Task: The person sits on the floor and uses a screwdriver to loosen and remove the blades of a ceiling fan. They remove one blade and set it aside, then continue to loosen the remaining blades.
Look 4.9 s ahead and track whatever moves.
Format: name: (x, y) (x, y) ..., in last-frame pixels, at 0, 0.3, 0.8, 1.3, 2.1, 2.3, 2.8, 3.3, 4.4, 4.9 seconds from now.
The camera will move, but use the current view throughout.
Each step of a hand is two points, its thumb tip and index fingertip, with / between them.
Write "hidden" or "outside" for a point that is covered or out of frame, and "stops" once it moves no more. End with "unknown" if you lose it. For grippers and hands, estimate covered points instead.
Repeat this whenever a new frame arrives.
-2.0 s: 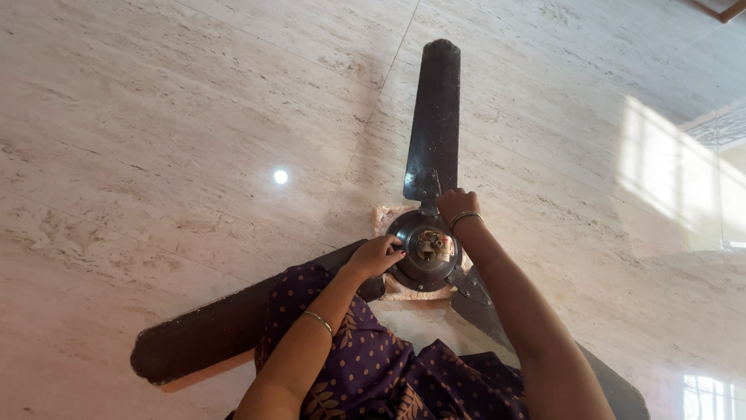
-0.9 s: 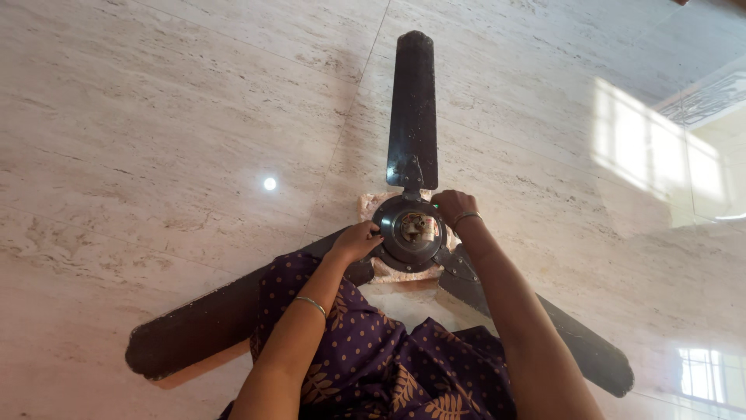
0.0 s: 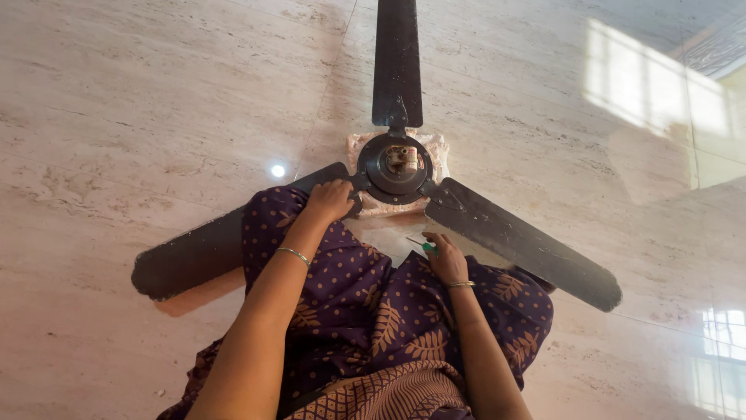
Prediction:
green-handled screwdriver: (425, 246) (424, 243) (406, 254) stops
dark brown cone-shaped fan canopy: (539, 281) (539, 281) (539, 281) hidden hidden hidden (566, 320) (628, 411) (409, 152) (399, 150)
left hand: (353, 202)/(349, 189) (345, 210)/(345, 187) (344, 205)/(344, 180) (351, 214)/(345, 182) (376, 252)/(388, 227) (376, 254)/(385, 229) (373, 257)/(379, 237) (383, 264)/(386, 250) stops
right hand: (426, 250)/(425, 234) (425, 251)/(428, 235) (414, 264)/(417, 250) (419, 263)/(422, 251) (550, 316)/(553, 318) (547, 303)/(554, 304) (551, 308)/(573, 308) (632, 385)/(639, 384) (420, 154)/(436, 129) (403, 152)/(414, 127)

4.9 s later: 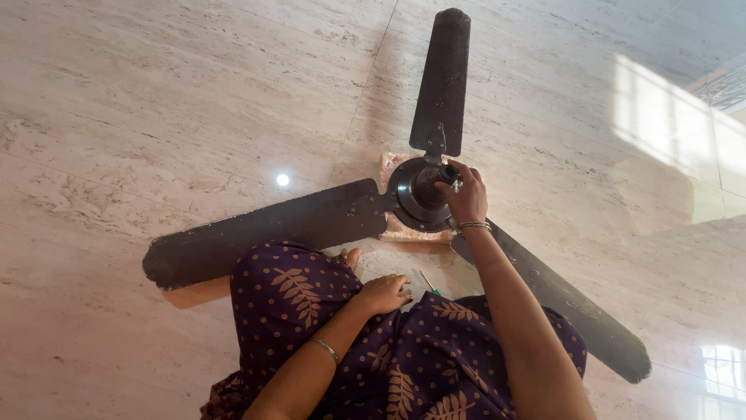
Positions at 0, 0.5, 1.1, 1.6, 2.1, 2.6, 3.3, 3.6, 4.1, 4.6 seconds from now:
green-handled screwdriver: (434, 289) (434, 289) (434, 289) (429, 281) (434, 275) (432, 280) (429, 286) (429, 288) (426, 276) (453, 255)
left hand: (410, 295)/(407, 281) (410, 297)/(406, 282) (407, 299)/(403, 282) (406, 296)/(401, 281) (409, 296)/(405, 280) (410, 294)/(405, 281) (343, 214)/(316, 178) (346, 216)/(322, 191) (342, 211)/(324, 192) (344, 217)/(323, 196)
right hand: (437, 186)/(450, 162) (433, 188)/(450, 162) (423, 277)/(435, 254) (420, 284)/(425, 271) (428, 286)/(435, 271) (430, 295)/(448, 266) (431, 294)/(430, 280) (428, 295)/(428, 279) (428, 282)/(430, 269) (453, 259)/(456, 247)

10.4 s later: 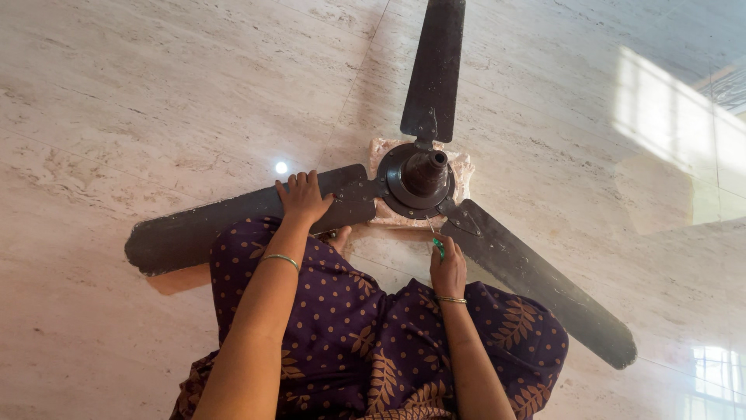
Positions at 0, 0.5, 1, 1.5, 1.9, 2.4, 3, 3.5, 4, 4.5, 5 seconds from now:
green-handled screwdriver: (437, 241) (436, 237) (440, 240) (422, 235) (426, 236) (430, 239) (424, 242) (416, 243) (409, 251) stops
right hand: (436, 248)/(438, 236) (437, 247)/(438, 236) (439, 246)/(442, 235) (423, 241)/(425, 231) (425, 242)/(427, 230) (431, 242)/(435, 234) (426, 248)/(429, 241) (411, 249)/(417, 245) (403, 246)/(406, 260) (406, 248)/(403, 264) (405, 246)/(409, 257)

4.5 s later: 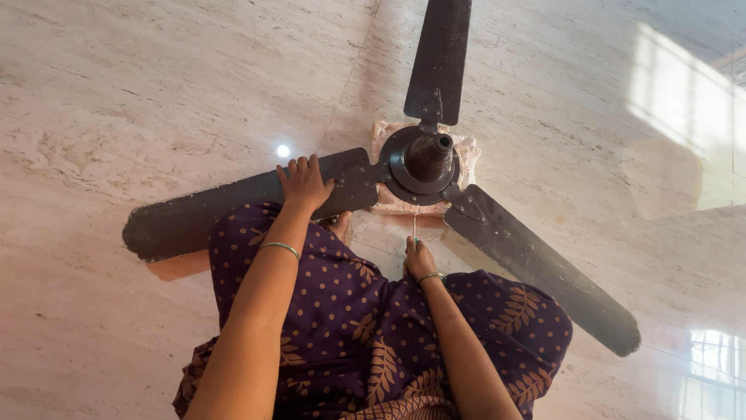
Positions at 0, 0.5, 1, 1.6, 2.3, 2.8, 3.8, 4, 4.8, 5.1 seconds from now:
green-handled screwdriver: (415, 238) (415, 240) (422, 234) (404, 246) (407, 240) (476, 210) (474, 199) (473, 195) (458, 185) (457, 186)
left hand: (332, 183)/(312, 157) (333, 184)/(314, 157) (337, 197)/(320, 160) (399, 285)/(394, 289) (397, 282)/(393, 283) (408, 278)/(402, 271) (407, 277)/(403, 272) (407, 277)/(403, 272) stops
right hand: (410, 237)/(407, 253) (409, 235)/(413, 246) (415, 233)/(425, 238) (407, 253)/(416, 249) (406, 248)/(413, 236) (481, 213)/(486, 207) (480, 206)/(482, 195) (481, 197)/(476, 188) (461, 182)/(463, 179) (463, 182)/(452, 176)

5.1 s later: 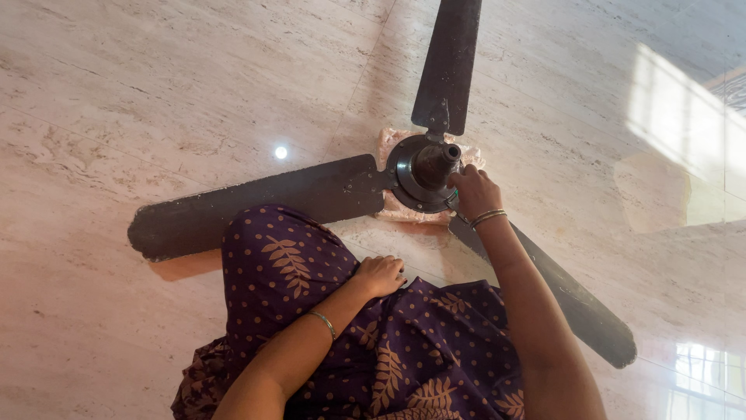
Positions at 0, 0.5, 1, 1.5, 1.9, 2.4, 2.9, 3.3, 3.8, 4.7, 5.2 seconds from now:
green-handled screwdriver: (456, 195) (460, 194) (467, 196) (482, 193) (479, 193) (467, 190) (482, 191) (481, 191) (476, 190) stops
right hand: (463, 191)/(452, 185) (460, 196)/(458, 183) (475, 194)/(463, 186) (482, 197)/(489, 194) (480, 196)/(486, 192) (472, 190)/(470, 192) (483, 196)/(482, 189) (478, 195)/(482, 191) (475, 191)/(481, 188) (470, 182)/(479, 183) (474, 188)/(477, 179)

